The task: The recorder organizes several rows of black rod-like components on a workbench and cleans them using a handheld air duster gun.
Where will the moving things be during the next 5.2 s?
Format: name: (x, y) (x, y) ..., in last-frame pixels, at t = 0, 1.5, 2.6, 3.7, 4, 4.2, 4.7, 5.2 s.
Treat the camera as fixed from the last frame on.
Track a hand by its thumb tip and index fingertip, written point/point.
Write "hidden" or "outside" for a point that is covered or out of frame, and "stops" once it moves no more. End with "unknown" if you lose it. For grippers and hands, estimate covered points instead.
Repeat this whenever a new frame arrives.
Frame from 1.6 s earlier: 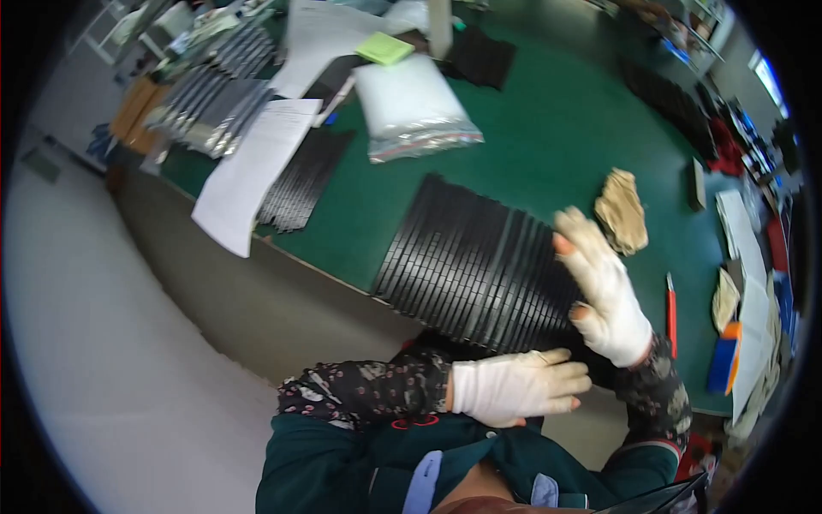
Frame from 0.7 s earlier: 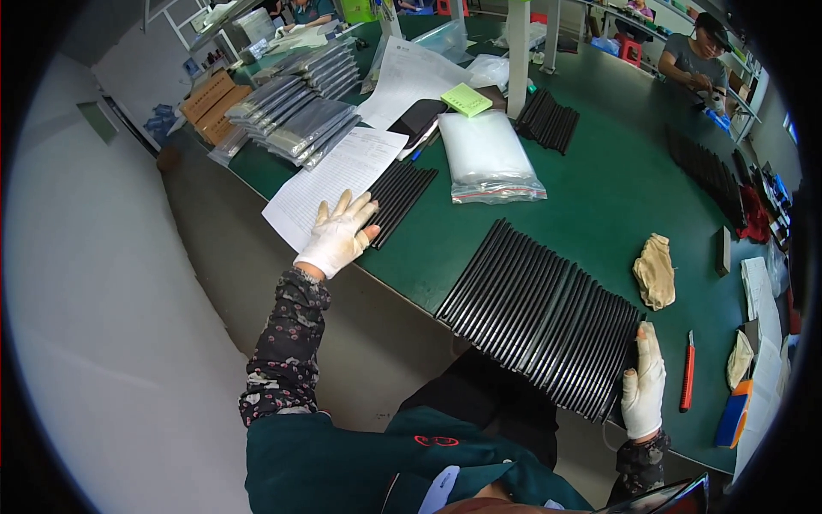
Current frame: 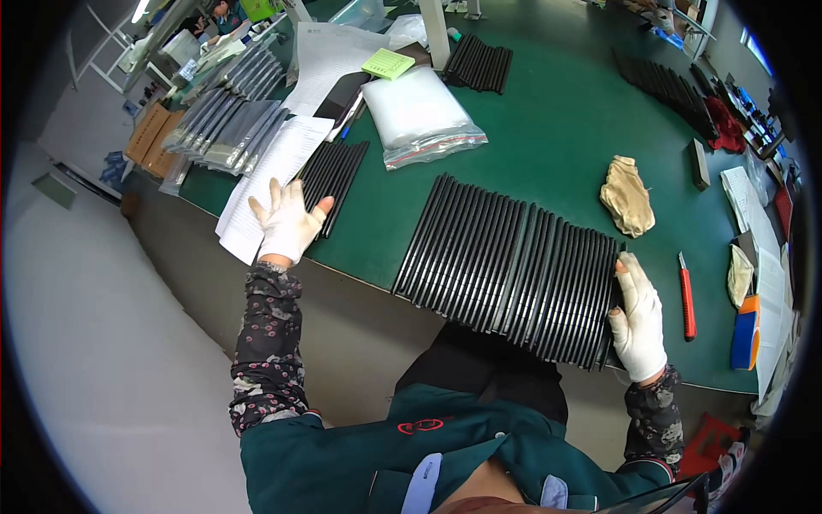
large row of black rods: (511, 270) (511, 270) (509, 275) (520, 276) (512, 273) (508, 271) (499, 268) (490, 266)
small row of black rods: (331, 184) (346, 190) (395, 233) hidden hidden hidden hidden hidden
left hand: (330, 202)/(294, 179) (360, 198)/(313, 178) (386, 259)/(390, 200) (342, 213)/(362, 181) (333, 207)/(351, 182) stops
right hand: (612, 310)/(623, 262) (612, 315)/(625, 267) (597, 321)/(609, 269) (597, 340)/(603, 333) (592, 340)/(599, 328) (589, 339)/(595, 326) (578, 336)/(583, 322) (569, 327)/(573, 313)

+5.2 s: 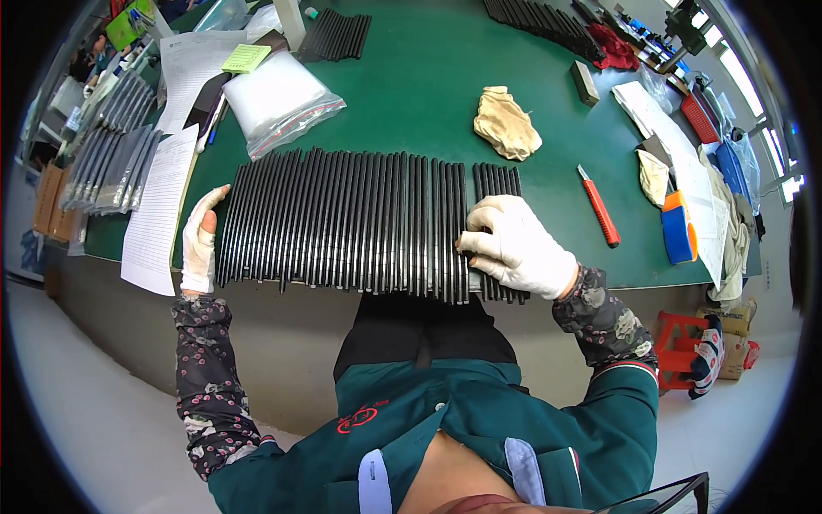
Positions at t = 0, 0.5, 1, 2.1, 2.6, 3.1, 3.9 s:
large row of black rods: (365, 224) (362, 224) (357, 225) (347, 222) (346, 220) (341, 220) (333, 218)
left hand: (211, 210)/(222, 190) (212, 210)/(225, 190) (215, 210)/(226, 191) (225, 208)/(230, 187) (228, 206)/(231, 188) stops
right hand: (474, 264)/(472, 248) (458, 257)/(453, 241) (439, 255)/(427, 239) (406, 267)/(390, 248) (388, 269)/(371, 249) (375, 264)/(356, 248) (354, 265)/(332, 249)

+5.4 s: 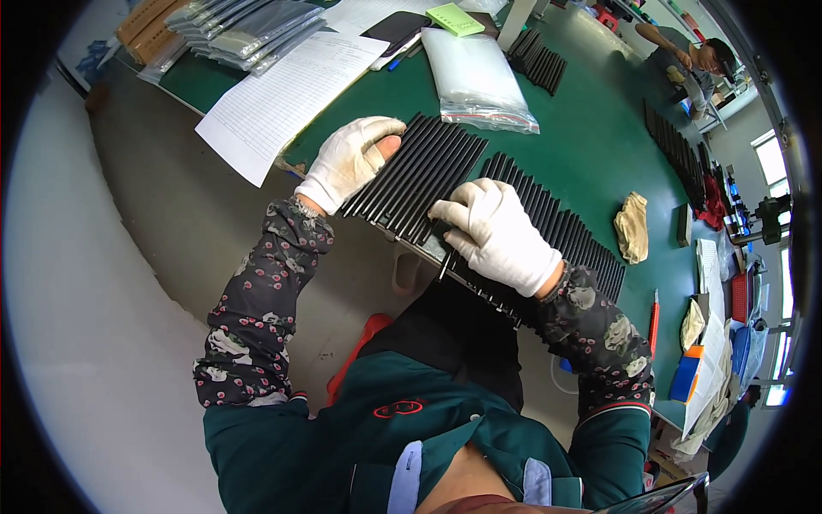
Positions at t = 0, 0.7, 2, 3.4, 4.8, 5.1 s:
large row of black rods: (478, 225) (478, 217) (481, 221) (502, 244) stops
bunch of three black rods: hidden hidden hidden hidden (568, 92) (580, 115)
left hand: (397, 146)/(400, 130) (389, 146)/(402, 129) (376, 136)/(400, 129) (345, 151)/(364, 133) (367, 172)/(382, 150) (366, 164)/(385, 142)
right hand: (452, 241)/(439, 216) (436, 222)/(426, 200) (404, 189)/(395, 173) (611, 193)/(615, 178) (564, 110)/(572, 109) (588, 133)/(588, 139)

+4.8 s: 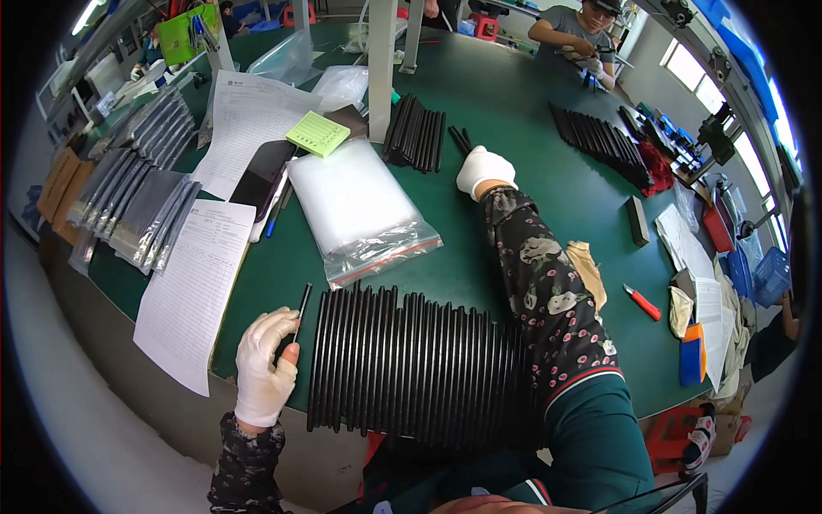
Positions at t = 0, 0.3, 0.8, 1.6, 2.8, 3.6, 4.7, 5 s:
bunch of three black rods: (467, 148) (488, 172) (529, 377) (519, 422) (513, 497) (535, 495) (549, 440) (529, 448)
left hand: (291, 348)/(293, 329) (289, 336)/(294, 315) (508, 382)/(497, 381) (508, 429)/(497, 427) outside/(472, 507) outside (517, 499)/(497, 493) (519, 476)/(507, 483)
right hand: (470, 171)/(478, 162) (503, 189)/(505, 193) (527, 399)/(548, 380) (524, 431)/(523, 413) (539, 497)/(556, 486) (570, 454)/(594, 456) (679, 368)/(616, 358) (563, 441)/(577, 404)

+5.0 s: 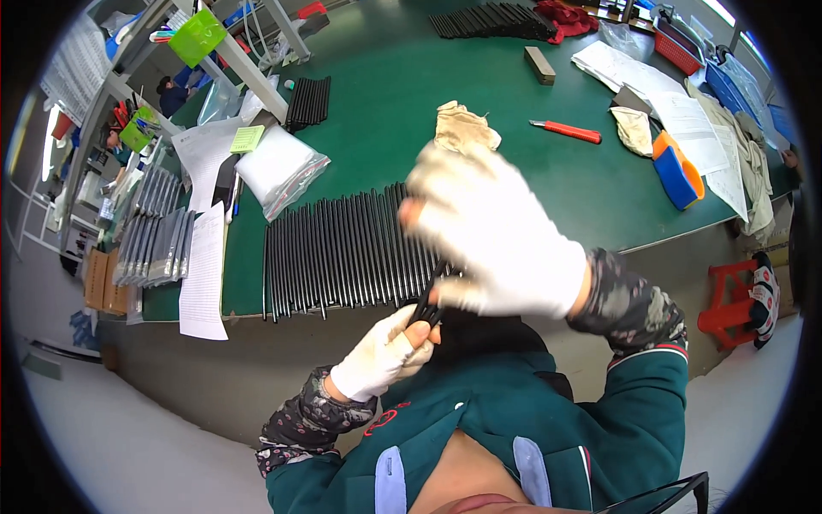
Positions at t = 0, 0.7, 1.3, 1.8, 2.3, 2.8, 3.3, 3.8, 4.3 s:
bunch of three black rods: (434, 296) (447, 361) (453, 362) (463, 377) (540, 229) (515, 227) hidden hidden hidden
left hand: (427, 325)/(435, 341) (430, 372)/(413, 368) (409, 383)/(411, 367) (410, 393)/(394, 377) (343, 235)/(342, 225) (498, 324)/(511, 268) (513, 334)/(536, 290) (507, 325)/(530, 298) (517, 342)/(538, 289)
right hand: (441, 272)/(412, 222) (461, 377)/(470, 360) (497, 370)/(509, 356) (500, 392)/(505, 370) (569, 277)/(568, 299) (537, 295)/(537, 254) (537, 276)/(523, 243) (493, 313)/(447, 265) (460, 267)/(423, 224)

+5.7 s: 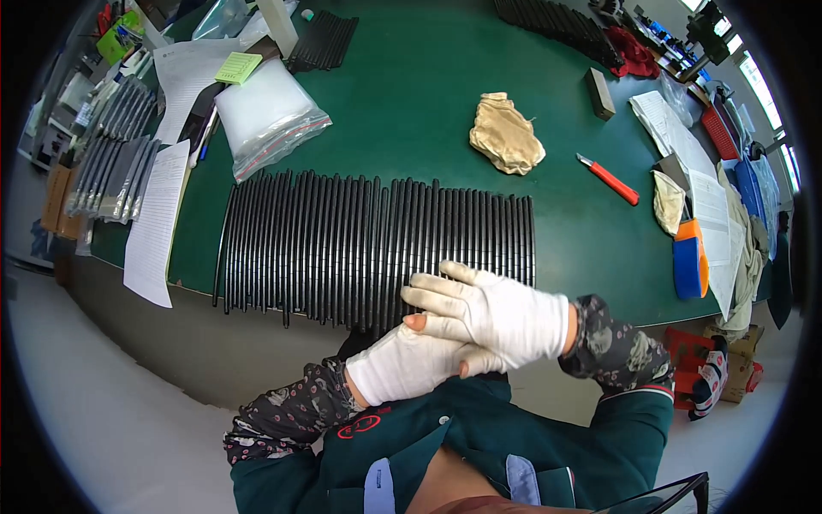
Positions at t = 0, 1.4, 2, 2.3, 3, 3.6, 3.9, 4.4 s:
large row of black rods: (375, 254) (383, 254) (374, 254) (371, 252) (379, 253) (420, 252) stops
left hand: (467, 366)/(496, 332) (445, 363)/(474, 304) (432, 366)/(457, 344) (439, 360)/(456, 345) (453, 356)/(467, 341) (417, 346)/(460, 325) (410, 341)/(446, 319) (422, 341)/(431, 335)
right hand: (453, 350)/(414, 293) (480, 286)/(468, 219) (424, 276)/(393, 209) (439, 233)/(426, 161) (509, 317)/(521, 248) (533, 336)/(539, 325) (572, 281)/(577, 277) (565, 271)/(565, 260)

